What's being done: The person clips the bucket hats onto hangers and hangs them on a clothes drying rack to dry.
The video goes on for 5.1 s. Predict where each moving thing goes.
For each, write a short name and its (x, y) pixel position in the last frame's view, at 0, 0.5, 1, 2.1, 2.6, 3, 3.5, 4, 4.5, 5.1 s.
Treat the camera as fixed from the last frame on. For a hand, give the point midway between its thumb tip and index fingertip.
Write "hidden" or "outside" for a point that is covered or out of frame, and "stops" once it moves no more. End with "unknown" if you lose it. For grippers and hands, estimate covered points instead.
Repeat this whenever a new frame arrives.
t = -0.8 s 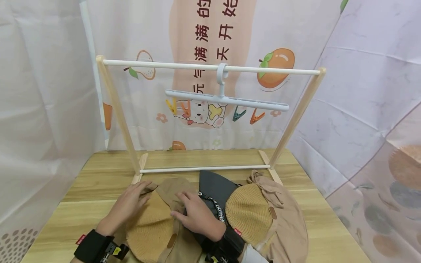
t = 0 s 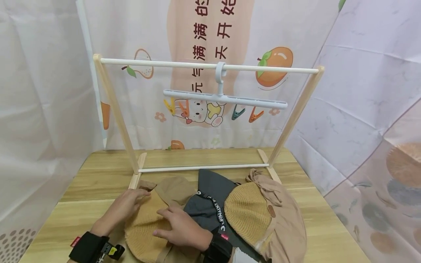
left hand: (147, 201) (145, 206) (150, 213) (151, 221) (150, 221) (150, 222) (151, 221) (151, 218) (151, 213) (150, 205)
right hand: (157, 225) (149, 237) (145, 249) (144, 261) (140, 260) (138, 261) (139, 257) (142, 251) (144, 244) (146, 237)

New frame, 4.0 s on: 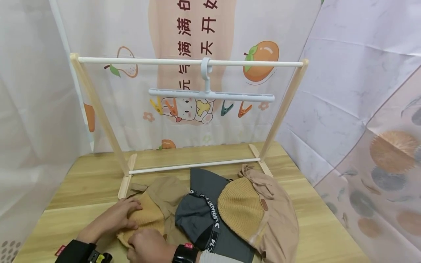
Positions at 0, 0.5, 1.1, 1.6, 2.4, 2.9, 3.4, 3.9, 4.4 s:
straw bucket hat with khaki brim: (151, 218) (151, 218) (151, 216) (151, 215) (149, 211) (150, 209) stops
left hand: (143, 221) (142, 216) (141, 207) (139, 204) (135, 206) (134, 208) (133, 203) (133, 201) (135, 199)
right hand: (135, 256) (136, 248) (137, 241) (134, 238) (136, 226) (138, 222) (138, 223) (138, 225) (138, 231)

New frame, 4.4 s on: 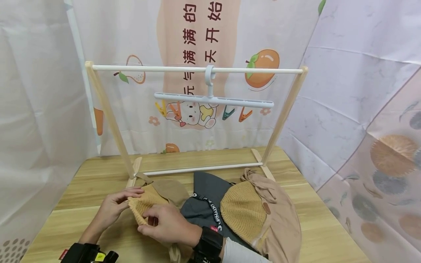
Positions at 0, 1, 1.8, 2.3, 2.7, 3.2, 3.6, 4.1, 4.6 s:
straw bucket hat with khaki brim: (155, 207) (156, 205) (156, 204) (156, 208) (155, 209) (155, 206) (156, 202) (157, 194) (162, 187)
left hand: (140, 199) (142, 188) (142, 184) (138, 181) (138, 178) (139, 173) (139, 168) (136, 162) (142, 157)
right hand: (144, 229) (147, 216) (149, 208) (150, 204) (151, 202) (155, 195) (162, 192) (170, 187) (178, 178)

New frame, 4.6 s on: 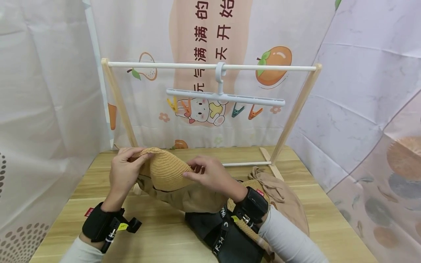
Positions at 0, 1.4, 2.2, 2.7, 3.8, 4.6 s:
straw bucket hat with khaki brim: (171, 181) (188, 171) (192, 169) (196, 169) (202, 167) (215, 166)
left hand: (153, 152) (175, 145) (181, 143) (184, 143) (195, 141) (207, 138)
right hand: (186, 173) (200, 157) (206, 153) (208, 152) (217, 150) (230, 146)

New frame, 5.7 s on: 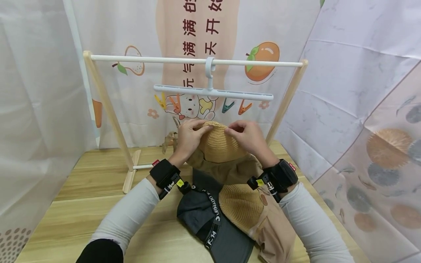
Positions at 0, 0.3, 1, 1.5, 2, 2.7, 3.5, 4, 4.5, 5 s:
straw bucket hat with khaki brim: (220, 153) (223, 151) (228, 147) (234, 147) (236, 147) (234, 147) (236, 149) (238, 145) stops
left hand: (215, 124) (218, 120) (223, 117) (229, 118) (232, 120) (234, 120) (237, 121) (237, 118) (233, 119) (236, 115)
right hand: (230, 130) (233, 127) (238, 124) (246, 119) (251, 108) (244, 107) (245, 105) (243, 106) (242, 109) (242, 109)

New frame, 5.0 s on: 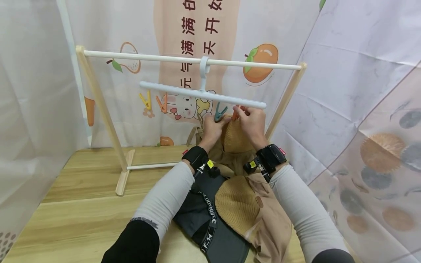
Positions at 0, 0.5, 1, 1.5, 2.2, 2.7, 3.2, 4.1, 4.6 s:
straw bucket hat with khaki brim: (234, 145) (233, 146) (232, 147) (232, 149) (230, 141) (225, 140) (220, 141) (216, 137) (213, 137)
pale blue hanger with colored clips: (203, 95) (202, 94) (205, 92) (204, 91) (199, 92) (198, 91) (196, 90) (202, 94) (203, 94)
left hand: (234, 117) (234, 117) (234, 121) (230, 122) (227, 120) (221, 120) (216, 121) (210, 123) (206, 126)
right hand: (241, 111) (239, 114) (239, 115) (239, 124) (243, 129) (238, 127) (234, 127) (231, 131) (230, 134)

